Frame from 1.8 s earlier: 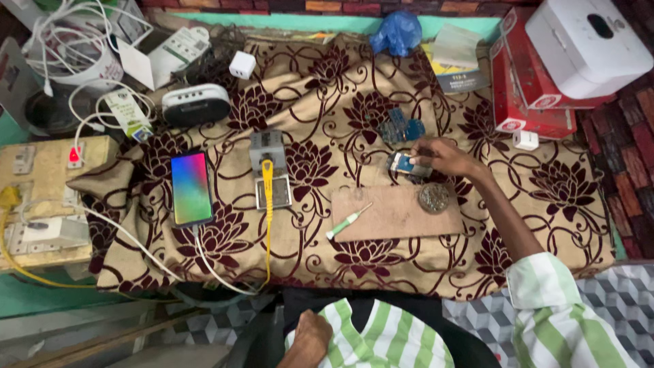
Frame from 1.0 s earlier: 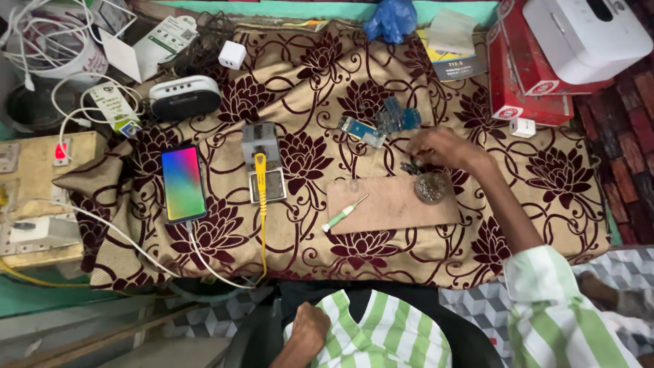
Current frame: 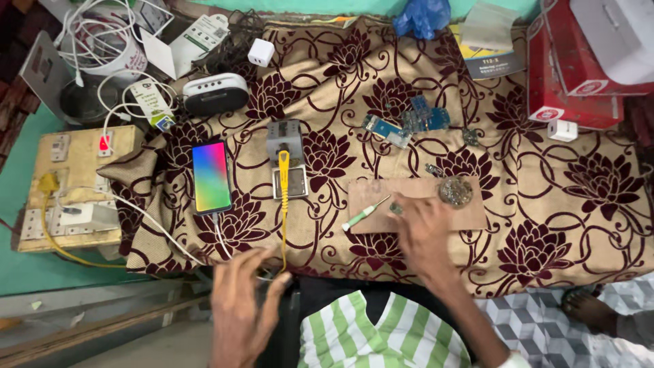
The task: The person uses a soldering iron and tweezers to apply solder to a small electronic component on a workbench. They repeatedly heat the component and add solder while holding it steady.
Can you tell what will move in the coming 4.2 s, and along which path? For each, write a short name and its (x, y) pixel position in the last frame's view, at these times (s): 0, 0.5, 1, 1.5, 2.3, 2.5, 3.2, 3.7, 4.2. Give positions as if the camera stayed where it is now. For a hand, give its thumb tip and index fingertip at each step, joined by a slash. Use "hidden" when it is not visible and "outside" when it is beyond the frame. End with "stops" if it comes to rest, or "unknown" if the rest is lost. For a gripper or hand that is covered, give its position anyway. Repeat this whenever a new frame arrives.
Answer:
tiny green circuit board: (396, 209) (409, 210) (409, 210) (409, 210) (409, 210) (409, 210) (409, 210) (413, 209) (417, 209)
yellow soldering iron: (283, 159) (292, 161) (294, 174) (308, 189) (518, 247) (532, 231) (538, 249) (532, 252) (535, 235)
green and white screwdriver: (366, 213) (366, 213) (366, 213) (366, 213) (366, 213) (376, 213) (357, 211) (343, 210) (343, 210)
left hand: (295, 287)/(278, 256) (285, 341)/(262, 343) (348, 350)/(332, 347) (387, 352)/(375, 353) (387, 301)/(384, 289) (377, 233)/(366, 213) (388, 224)/(391, 209) (405, 216)/(407, 206) (410, 223)/(409, 203)
right hand: (393, 212)/(389, 194) (292, 180)/(284, 165) (304, 194)/(303, 183) (310, 216)/(314, 203) (587, 282)/(553, 262) (593, 279)/(556, 250) (591, 285)/(561, 265) (596, 287)/(566, 266) (557, 260)/(554, 247)

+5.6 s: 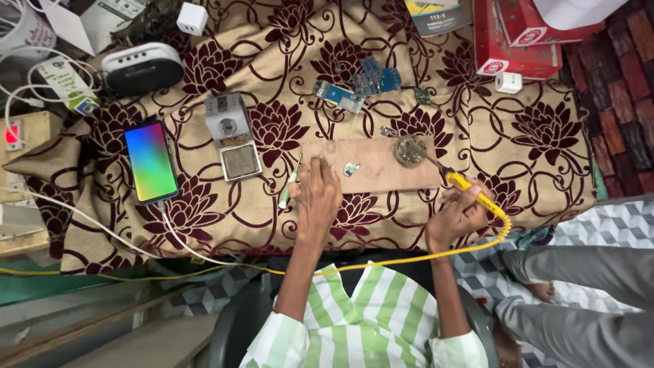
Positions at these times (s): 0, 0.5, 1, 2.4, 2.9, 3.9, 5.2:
yellow soldering iron: (455, 178) (448, 173) (448, 174) (480, 190) (464, 180) (453, 183) (463, 192)
left hand: (332, 172)/(322, 160) (331, 173)/(320, 160) (330, 172)/(321, 162) (400, 185)/(373, 135) (299, 186)/(276, 178) (293, 193)/(268, 186) (299, 191)/(271, 185)
right hand: (479, 190)/(466, 183) (471, 179)/(459, 174) (469, 178)/(459, 173) (515, 208)/(494, 198) (498, 194)/(476, 187) (485, 189)/(471, 184) (484, 206)/(475, 197)

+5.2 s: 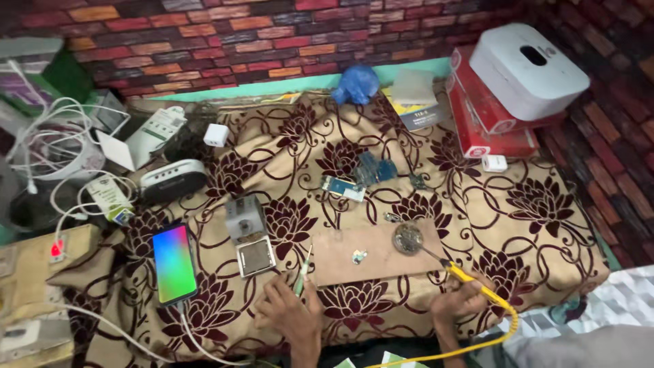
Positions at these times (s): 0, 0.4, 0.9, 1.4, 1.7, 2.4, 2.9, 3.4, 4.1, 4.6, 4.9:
yellow soldering iron: (456, 271) (451, 267) (442, 264) (437, 263) (441, 263) (430, 261) (450, 265) (457, 269) (457, 266) (473, 271) (468, 280)
left hand: (307, 281)/(282, 277) (306, 280)/(287, 279) (308, 277)/(287, 279) (319, 286)/(295, 277) (310, 289)/(295, 278) (309, 288)/(295, 279) (308, 288)/(296, 280) (307, 285)/(294, 276) (309, 291)/(290, 279) (308, 285)/(295, 277) (309, 283)/(292, 275)
right hand: (477, 282)/(468, 275) (467, 273)/(458, 268) (459, 270)/(451, 266) (453, 267)/(446, 264) (455, 269)/(450, 263) (444, 265)/(441, 262) (479, 272)/(461, 268) (479, 274)/(459, 275) (490, 279)/(470, 269) (510, 288)/(473, 286) (501, 285)/(468, 288)

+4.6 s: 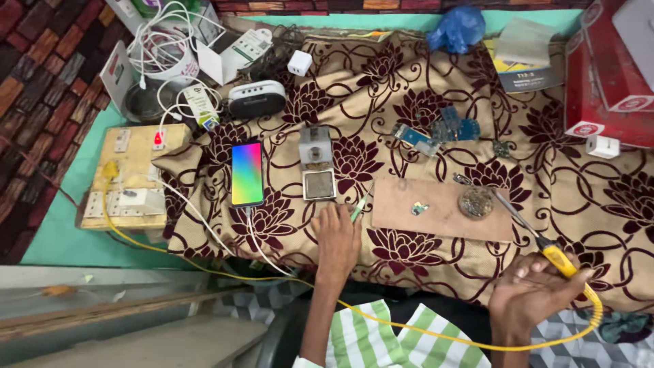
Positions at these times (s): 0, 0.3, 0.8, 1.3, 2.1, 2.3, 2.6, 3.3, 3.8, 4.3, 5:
yellow soldering iron: (550, 251) (540, 259) (537, 251) (520, 241) (511, 241) (507, 240) (523, 245) (508, 245) (496, 243) (498, 239) (489, 241)
green and white screwdriver: (360, 206) (360, 206) (360, 206) (360, 206) (360, 206) (360, 206) (360, 206) (393, 217) (398, 223) (401, 213) (389, 211)
left hand: (360, 221)/(348, 210) (361, 220)/(346, 208) (359, 222)/(347, 211) (360, 222)/(349, 209) (361, 224)/(348, 207) (360, 222)/(347, 213) (359, 224)/(348, 216) (386, 225)/(379, 218) (388, 221)/(385, 215) (391, 213)/(388, 207) (381, 208)/(378, 204)
right hand: (593, 281)/(545, 267) (582, 275)/(537, 268) (548, 263)/(550, 255) (531, 249)/(530, 241) (522, 245)/(520, 238) (521, 244)/(518, 238) (548, 249)/(533, 243) (544, 251)/(515, 245) (530, 249)/(506, 242) (530, 248)/(507, 243) (521, 245)/(498, 243)

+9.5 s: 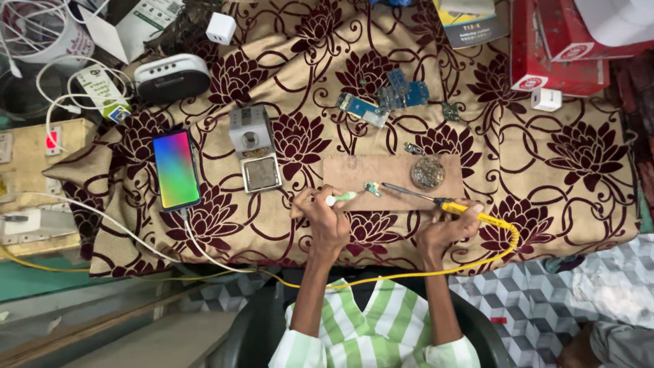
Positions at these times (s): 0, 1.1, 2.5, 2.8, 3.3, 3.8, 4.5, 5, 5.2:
yellow soldering iron: (449, 206) (445, 208) (425, 188) (427, 195) (428, 198) (468, 266) (470, 360) (471, 364) (504, 356)
green and white screwdriver: (347, 196) (346, 198) (343, 193) (335, 191) (341, 187) (348, 190) stops
left hand: (340, 203)/(336, 193) (336, 202)/(334, 190) (338, 199)/(335, 188) (332, 196)/(333, 189) (319, 213)/(343, 196) (354, 228)/(347, 215) (312, 234)/(421, 207) (303, 249)/(411, 190) (306, 271)/(379, 209)
right hand: (482, 210)/(459, 206) (478, 207)/(455, 206) (441, 172)/(437, 190) (442, 183)/(438, 197) (441, 188)/(435, 198) (472, 278)/(477, 266) outside/(481, 356) outside outside/(513, 362)

